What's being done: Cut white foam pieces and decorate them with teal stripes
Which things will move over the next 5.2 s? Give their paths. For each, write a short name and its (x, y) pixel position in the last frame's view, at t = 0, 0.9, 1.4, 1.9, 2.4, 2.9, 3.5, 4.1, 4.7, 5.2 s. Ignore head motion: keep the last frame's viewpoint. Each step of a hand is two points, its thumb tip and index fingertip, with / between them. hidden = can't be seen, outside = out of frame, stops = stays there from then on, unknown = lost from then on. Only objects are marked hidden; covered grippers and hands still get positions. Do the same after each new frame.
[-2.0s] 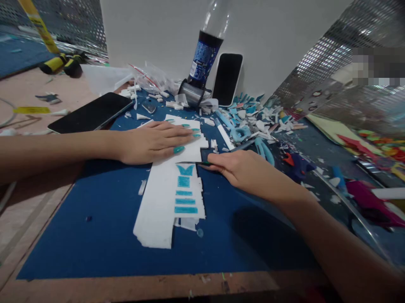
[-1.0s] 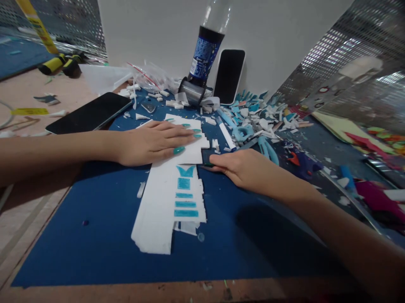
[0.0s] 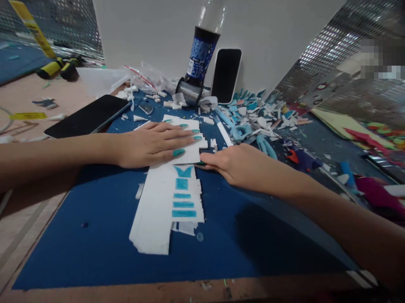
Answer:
white foam sheet with teal stripes: (170, 180) (170, 180) (170, 180) (170, 180) (170, 180) (170, 180) (170, 180) (170, 180) (183, 188) (183, 183)
green-handled craft knife: (201, 163) (203, 165) (207, 166) (211, 164) (215, 163) (206, 163) (202, 163) (227, 163) (256, 182) (259, 185)
right hand: (210, 164)/(208, 168) (217, 164)/(213, 170) (223, 164)/(213, 168) unknown

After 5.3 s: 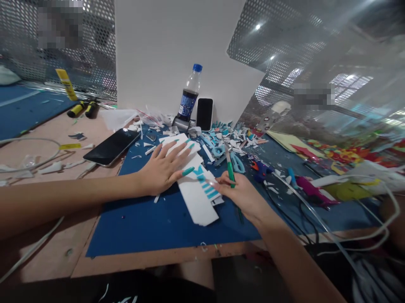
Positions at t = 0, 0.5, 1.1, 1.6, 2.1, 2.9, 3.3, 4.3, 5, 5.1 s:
white foam sheet with teal stripes: (189, 178) (181, 183) (180, 189) stops
green-handled craft knife: (231, 172) (215, 152) (224, 167) (206, 189) (204, 190) (200, 191) stops
left hand: (187, 172)/(191, 150) (198, 224)/(194, 166) (198, 209)/(184, 166) (192, 207)/(180, 167) (193, 205)/(180, 168) (193, 207)/(181, 168) (190, 208)/(183, 168) (185, 210)/(183, 169) (188, 210)/(183, 169) (192, 209)/(183, 169)
right hand: (209, 181)/(231, 182) (204, 171)/(222, 163) (225, 167)/(229, 174) (228, 190)/(202, 188) (227, 186)/(199, 189) (228, 185)/(197, 187) (228, 186)/(195, 188) (231, 187)/(197, 186) stops

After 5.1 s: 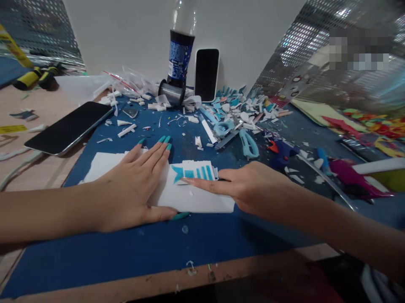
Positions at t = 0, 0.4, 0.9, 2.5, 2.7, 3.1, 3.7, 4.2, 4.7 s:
white foam sheet with teal stripes: (162, 183) (162, 183) (162, 183) (162, 166) (170, 166) (180, 179) (181, 181) (198, 160) (196, 171)
green-handled craft knife: (193, 184) (197, 185) (240, 145) (226, 113) (221, 119) (213, 119) (209, 119) (229, 109) (245, 109)
small foam piece with teal crown shape: hidden hidden hidden hidden hidden (171, 136) (171, 136) (163, 144) (156, 114)
left hand: (178, 212)/(172, 155) (179, 212)/(171, 154) (180, 209)/(174, 150) (174, 122)/(174, 145) (175, 125)/(174, 146) (173, 141)/(160, 151) (176, 145)/(166, 154) (176, 149)/(165, 159) (159, 116)/(163, 130)
right hand: (235, 182)/(185, 179) (241, 179)/(191, 179) (246, 147)/(213, 123) (203, 105)/(210, 125) (200, 109)/(198, 121) (192, 116)/(197, 133) (190, 117)/(193, 131) (213, 101)/(218, 125) (229, 98)/(234, 112)

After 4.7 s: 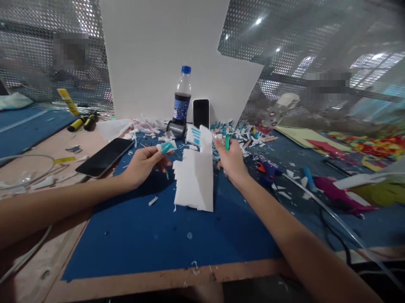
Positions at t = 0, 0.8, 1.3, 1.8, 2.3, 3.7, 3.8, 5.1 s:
green-handled craft knife: (227, 141) (198, 157) (198, 159) (199, 154) (197, 157) (190, 163) stops
small foam piece with teal crown shape: (166, 147) (178, 168) (180, 168) (170, 160) (179, 166) (172, 167) (174, 167) (177, 170)
left hand: (169, 149)/(171, 158) (176, 178)/(173, 174) (174, 170)/(179, 166) (174, 167)/(173, 155) (178, 180)/(181, 149) (177, 180)/(178, 158) (178, 180)/(181, 160) (178, 178)/(181, 163)
right hand: (215, 136)/(221, 143) (182, 159)/(189, 167) (179, 171)/(188, 161) (191, 152)/(190, 159) (184, 159)/(190, 167) (191, 167)/(188, 168) (192, 168)/(187, 169) (185, 167)/(187, 172)

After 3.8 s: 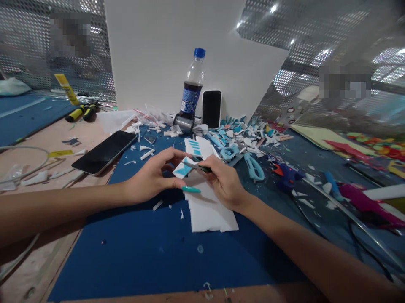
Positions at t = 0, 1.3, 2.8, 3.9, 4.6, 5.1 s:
left hand: (188, 183)/(191, 159) (187, 181)/(191, 163) (188, 184)/(189, 161) (186, 187)/(189, 168) (187, 182)/(186, 170) (185, 179)/(177, 169)
right hand: (205, 170)/(198, 171) (196, 169)/(198, 175) (203, 174)/(201, 176) (201, 179)/(198, 177) stops

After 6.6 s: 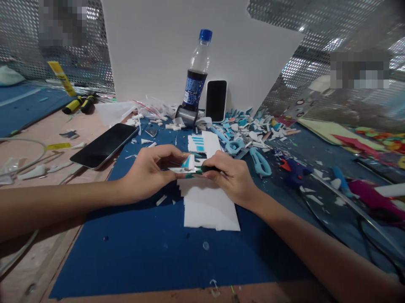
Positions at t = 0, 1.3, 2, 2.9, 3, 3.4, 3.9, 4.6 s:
left hand: (187, 174)/(186, 164) (188, 176)/(181, 171) (185, 175)/(184, 171) stops
right hand: (203, 174)/(202, 172) (202, 173)/(202, 174) (201, 176)/(201, 173) (204, 174)/(202, 173) (205, 173)/(202, 172) (205, 175)/(202, 172) (212, 166)/(206, 171) (209, 167)/(204, 172)

